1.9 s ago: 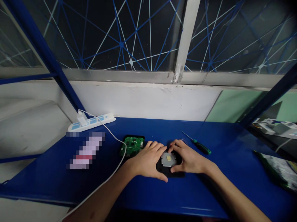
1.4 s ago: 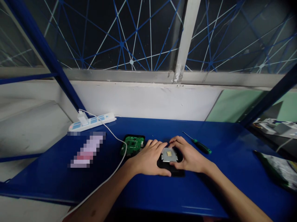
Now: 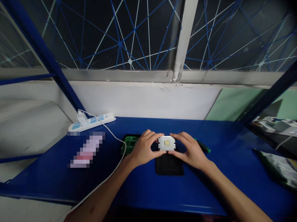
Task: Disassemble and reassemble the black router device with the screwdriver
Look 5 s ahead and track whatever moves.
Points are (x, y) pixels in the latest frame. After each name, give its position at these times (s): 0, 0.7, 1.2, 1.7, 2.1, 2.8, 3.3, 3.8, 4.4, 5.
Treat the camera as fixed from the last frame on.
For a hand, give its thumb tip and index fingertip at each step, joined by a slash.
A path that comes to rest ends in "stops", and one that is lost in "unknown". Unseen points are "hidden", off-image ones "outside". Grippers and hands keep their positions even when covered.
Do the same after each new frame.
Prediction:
left hand: (165, 150)/(165, 136) (165, 150)/(164, 136) (164, 154)/(165, 141) (172, 157)/(167, 137) (175, 165)/(170, 142) (164, 152)/(163, 138) (164, 151)/(161, 137) (164, 151)/(162, 138) (163, 154)/(165, 142) (170, 154)/(165, 137)
right hand: (171, 151)/(169, 135) (171, 151)/(170, 135) (167, 159)/(168, 142) (167, 163)/(167, 136) (166, 158)/(166, 142) (171, 150)/(168, 136) (171, 151)/(168, 136) (171, 150)/(168, 136) (168, 156)/(166, 141) (166, 159)/(166, 135)

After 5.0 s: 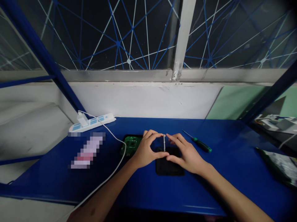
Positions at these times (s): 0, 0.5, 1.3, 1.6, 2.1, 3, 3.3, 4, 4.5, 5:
silver metal plate with yellow pad: (164, 144) (170, 151) (165, 144) (166, 144) (166, 145) (170, 156) stops
small screwdriver with clear and red handle: hidden (185, 140) hidden hidden hidden hidden hidden hidden hidden (174, 136)
left hand: (170, 154)/(165, 137) (176, 167)/(172, 143) (168, 155)/(164, 137) (166, 153)/(163, 137) (164, 153)/(165, 138) (169, 166)/(169, 151) (171, 170)/(168, 154) (169, 166)/(167, 154) (157, 135)/(158, 137) (155, 134)/(156, 138)
right hand: (166, 159)/(165, 135) (165, 162)/(165, 145) (169, 152)/(168, 137) (171, 151)/(169, 137) (171, 153)/(168, 137) (176, 138)/(174, 135) (177, 137)/(176, 134) (181, 139)/(183, 135) (185, 132)/(184, 124) (180, 134)/(182, 129)

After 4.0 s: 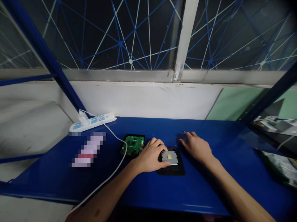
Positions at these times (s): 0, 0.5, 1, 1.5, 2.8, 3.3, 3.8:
small screwdriver with clear and red handle: hidden hidden (175, 136) (170, 137) (183, 139) stops
left hand: (169, 166)/(168, 154) (158, 135)/(159, 137) (157, 134)/(157, 138) (157, 135)/(158, 139) (168, 155)/(169, 152) stops
right hand: (182, 139)/(183, 135) (186, 132)/(184, 125) (181, 135)/(183, 129) (176, 137)/(179, 134) (188, 129)/(186, 126) stops

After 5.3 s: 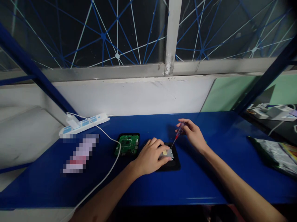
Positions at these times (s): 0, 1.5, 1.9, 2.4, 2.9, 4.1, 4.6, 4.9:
left hand: (169, 159)/(170, 150) (166, 146)/(167, 148) (166, 145)/(167, 148) (165, 145)/(167, 148) (165, 146)/(166, 146) (169, 173)/(165, 143) (166, 176)/(166, 143) (166, 177)/(166, 143)
right hand: (181, 125)/(179, 121) (183, 123)/(181, 120) (184, 123)/(182, 119) (185, 123)/(183, 119) (183, 124)/(184, 117) (176, 131)/(176, 122) (177, 133)/(172, 125) (175, 134)/(173, 124)

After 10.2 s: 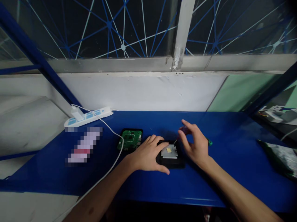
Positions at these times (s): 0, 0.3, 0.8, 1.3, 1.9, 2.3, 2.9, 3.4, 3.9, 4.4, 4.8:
small screwdriver with clear and red handle: (180, 135) (176, 131) (168, 131) (167, 133) (170, 133) (188, 135) (188, 140) stops
left hand: (171, 175)/(171, 144) (150, 127)/(152, 123) (147, 125)/(150, 125) (148, 125)/(152, 127) (150, 127)/(154, 129) (170, 149)/(170, 143) (177, 168)/(176, 149) (178, 170)/(177, 156) (179, 173)/(178, 159) stops
right hand: (180, 132)/(181, 121) (181, 131)/(185, 123) (172, 134)/(176, 130) (170, 135)/(174, 131) (173, 132)/(177, 127) (194, 127)/(195, 121) (192, 132)/(191, 126) (191, 133)/(191, 126) stops

